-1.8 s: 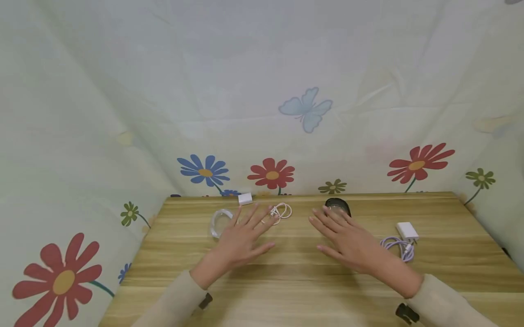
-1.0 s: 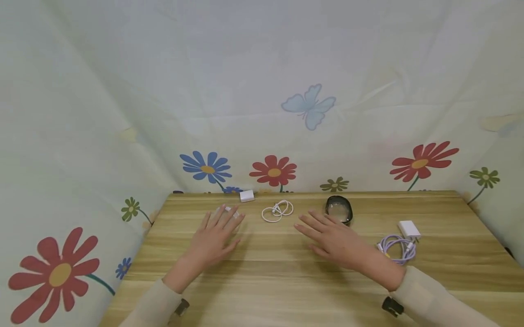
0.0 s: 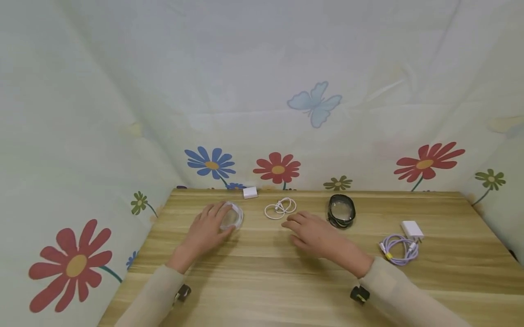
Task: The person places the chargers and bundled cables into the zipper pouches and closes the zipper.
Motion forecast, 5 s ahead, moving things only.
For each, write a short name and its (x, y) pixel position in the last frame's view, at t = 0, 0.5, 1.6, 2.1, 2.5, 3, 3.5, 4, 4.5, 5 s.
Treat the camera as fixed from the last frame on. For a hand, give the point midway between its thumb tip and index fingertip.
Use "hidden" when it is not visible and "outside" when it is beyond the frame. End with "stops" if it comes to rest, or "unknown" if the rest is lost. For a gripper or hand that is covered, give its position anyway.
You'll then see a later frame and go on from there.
coiled white cable: (281, 208) (281, 208) (281, 208) (277, 209) (276, 210) (275, 211) (274, 212) (259, 211) (255, 220) (248, 222)
right hand: (281, 229) (279, 224) (279, 223) (276, 208) (273, 207) (272, 209) (272, 212) (259, 210) (257, 220) (254, 224)

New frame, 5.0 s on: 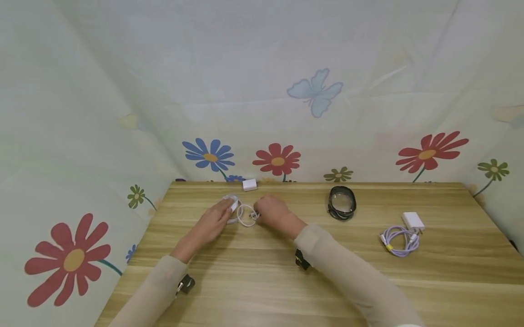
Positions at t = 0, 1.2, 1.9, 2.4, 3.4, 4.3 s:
right hand: (254, 217) (248, 208) (241, 204) (240, 209) (237, 212) (243, 221)

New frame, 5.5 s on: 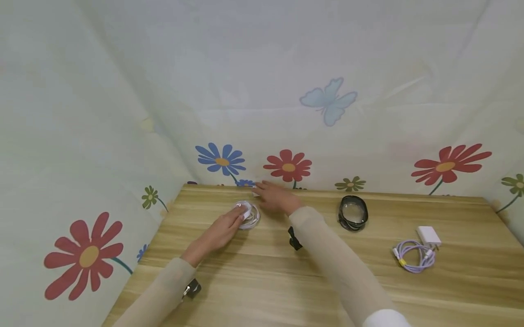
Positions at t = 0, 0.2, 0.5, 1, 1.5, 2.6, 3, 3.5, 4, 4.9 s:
small white charger: (255, 189) (255, 189) (258, 193) (272, 209) (272, 211) (273, 213) (275, 212) (272, 211) (266, 213) (256, 216)
right hand: (250, 195) (248, 195) (252, 199) (265, 207) (266, 210) (268, 212) (269, 211) (268, 211) (263, 211) (254, 214)

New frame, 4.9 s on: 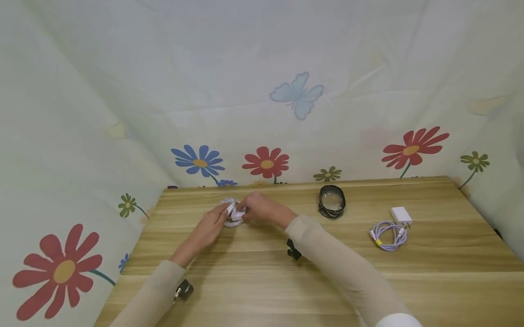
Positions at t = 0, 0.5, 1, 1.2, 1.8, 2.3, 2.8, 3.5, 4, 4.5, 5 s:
left hand: (226, 205) (224, 204) (223, 204) (223, 204) (226, 205) (228, 209) (232, 213) (233, 213) (231, 212) (234, 216) (234, 216)
right hand: (236, 212) (232, 211) (231, 213) (229, 212) (235, 205) (240, 204) (240, 206) (249, 214) (240, 222) (241, 220) (246, 214)

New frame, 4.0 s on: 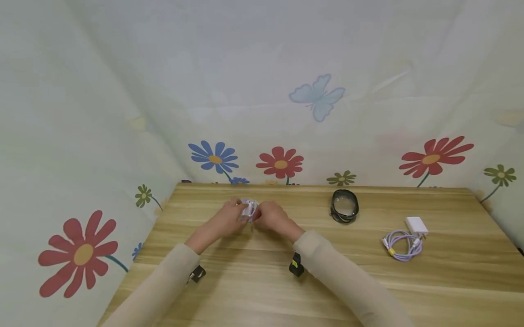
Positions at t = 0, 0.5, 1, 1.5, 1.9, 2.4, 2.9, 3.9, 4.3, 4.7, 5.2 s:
white-rimmed clear zipper pouch: (248, 211) (249, 210) (250, 210) (252, 211) (252, 211) (253, 212) (254, 216) (250, 214) (251, 215) (252, 218) (255, 221)
left hand: (243, 210) (245, 214) (245, 214) (245, 213) (245, 213) (246, 215) (247, 219) (250, 215) (250, 218) (251, 221) (252, 228)
right hand: (251, 221) (252, 218) (257, 213) (265, 205) (256, 217) (259, 208) (262, 209) (256, 220) (257, 218) (262, 214) (266, 211)

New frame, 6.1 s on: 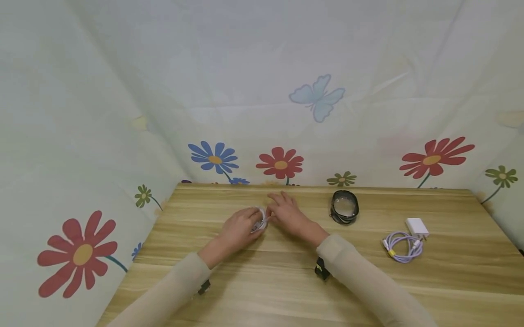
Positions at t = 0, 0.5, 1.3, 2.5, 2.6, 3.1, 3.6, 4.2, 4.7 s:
white-rimmed clear zipper pouch: (258, 220) (256, 219) (256, 221) (250, 217) stops
left hand: (259, 220) (258, 222) (256, 224) (250, 217) (251, 216) (250, 220) (249, 221) (249, 223) (248, 217)

